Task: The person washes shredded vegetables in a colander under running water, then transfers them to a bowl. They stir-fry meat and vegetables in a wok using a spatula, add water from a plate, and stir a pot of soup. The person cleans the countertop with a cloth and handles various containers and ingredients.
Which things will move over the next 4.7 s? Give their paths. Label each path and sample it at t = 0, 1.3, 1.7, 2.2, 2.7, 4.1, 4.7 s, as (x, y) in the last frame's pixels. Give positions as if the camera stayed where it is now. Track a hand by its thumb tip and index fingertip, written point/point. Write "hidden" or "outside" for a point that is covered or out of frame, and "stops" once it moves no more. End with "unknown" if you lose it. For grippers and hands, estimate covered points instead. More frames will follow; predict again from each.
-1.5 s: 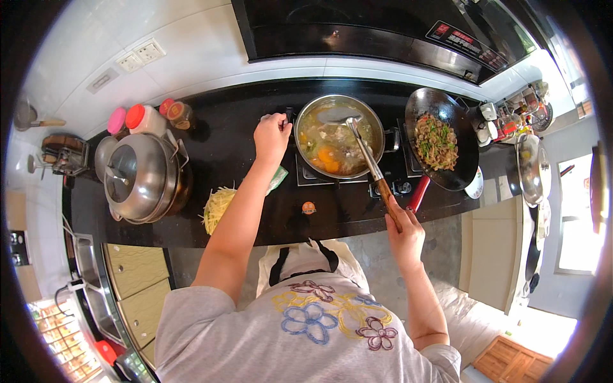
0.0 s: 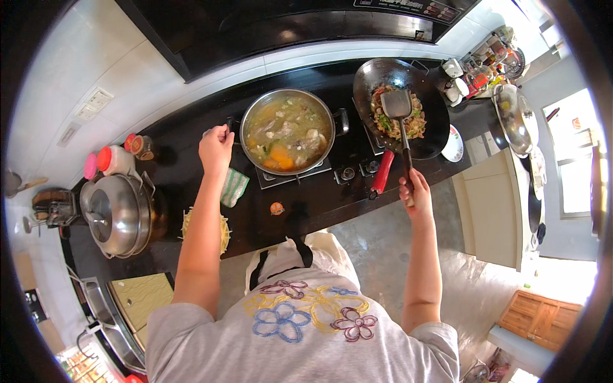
green and white striped cloth: (235, 188) (235, 188) (235, 188) (235, 188) (235, 188) (235, 188) (256, 195)
left hand: (232, 134)/(226, 129) (235, 132)/(229, 127) (234, 133)/(228, 128) (234, 133)/(227, 129) (234, 134)/(228, 129) (221, 154)/(217, 149) (260, 204)/(255, 185)
right hand: (413, 171)/(408, 167) (346, 181)/(352, 165) (347, 180)/(351, 167) (347, 180)/(351, 168) (347, 180)/(350, 168) (347, 181)/(356, 161) (292, 217)/(290, 201)

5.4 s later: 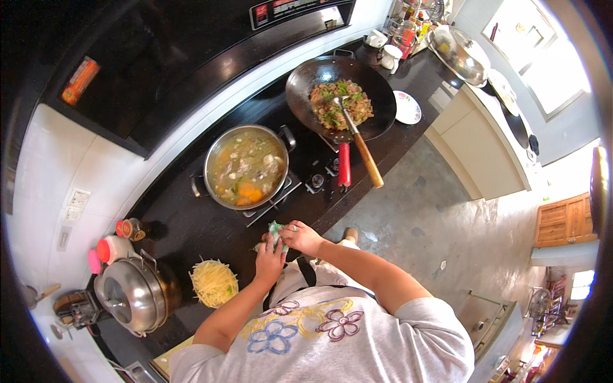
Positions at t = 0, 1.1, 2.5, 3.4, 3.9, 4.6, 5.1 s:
green and white striped cloth: (275, 235) (396, 145) (436, 78) (416, 91) (398, 113) (418, 119) (420, 96)
white plate with floral pattern: (406, 107) (406, 107) (462, 90) (447, 94) (424, 98) (394, 95) (397, 93)
left hand: (284, 254)/(280, 239) (394, 163)/(392, 152) (435, 95)/(436, 88) (412, 105)/(414, 100) (395, 130)/(395, 119) (414, 138)/(415, 129) (420, 120)/(417, 112)
right hand: (291, 244)/(287, 240) (404, 157)/(402, 153) (469, 112)/(468, 110) (455, 114)/(454, 110) (434, 114)/(431, 110) (405, 109)/(402, 105) (423, 115)/(417, 105)

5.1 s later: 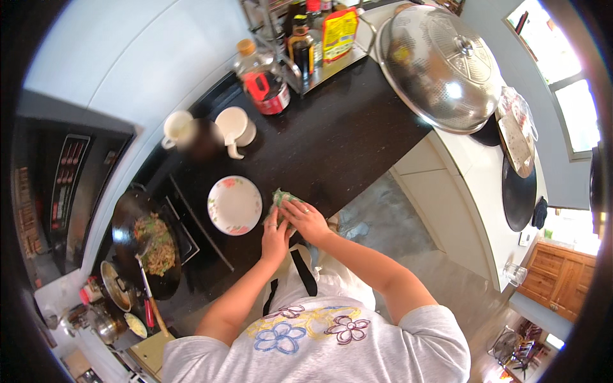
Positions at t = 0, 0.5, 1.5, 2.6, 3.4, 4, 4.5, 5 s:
green and white striped cloth: (284, 201) (376, 122) (296, 229) (214, 274) (168, 305) (151, 312) (150, 312) hidden
left hand: (289, 228)/(288, 214) (372, 146)/(378, 134) (301, 248)/(300, 237) (226, 283)/(224, 277) (179, 311)/(177, 307) (156, 317)/(152, 314) (195, 345)/(177, 340) outside
right hand: (295, 221)/(285, 206) (382, 142)/(378, 125) (306, 240)/(294, 233) (244, 284)/(228, 277) (194, 315)/(178, 308) (164, 313)/(160, 313) (176, 327)/(162, 321) (194, 366)/(194, 369)

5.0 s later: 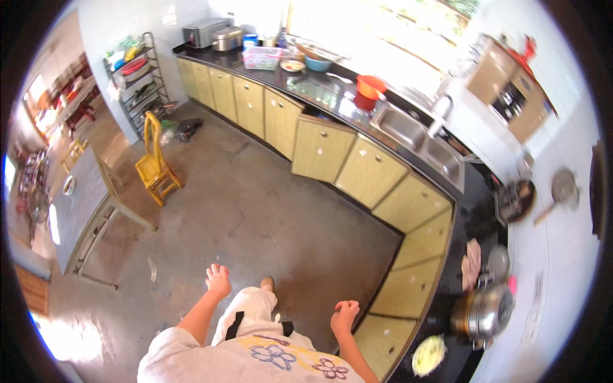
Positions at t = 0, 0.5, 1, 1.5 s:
left hand: (227, 281)/(228, 270) (266, 184)/(267, 178) (264, 115)/(266, 115) (278, 80)/(276, 83)
right hand: (339, 311)/(339, 306) (327, 189)/(337, 175) (304, 112)/(300, 110) (293, 85)/(300, 88)

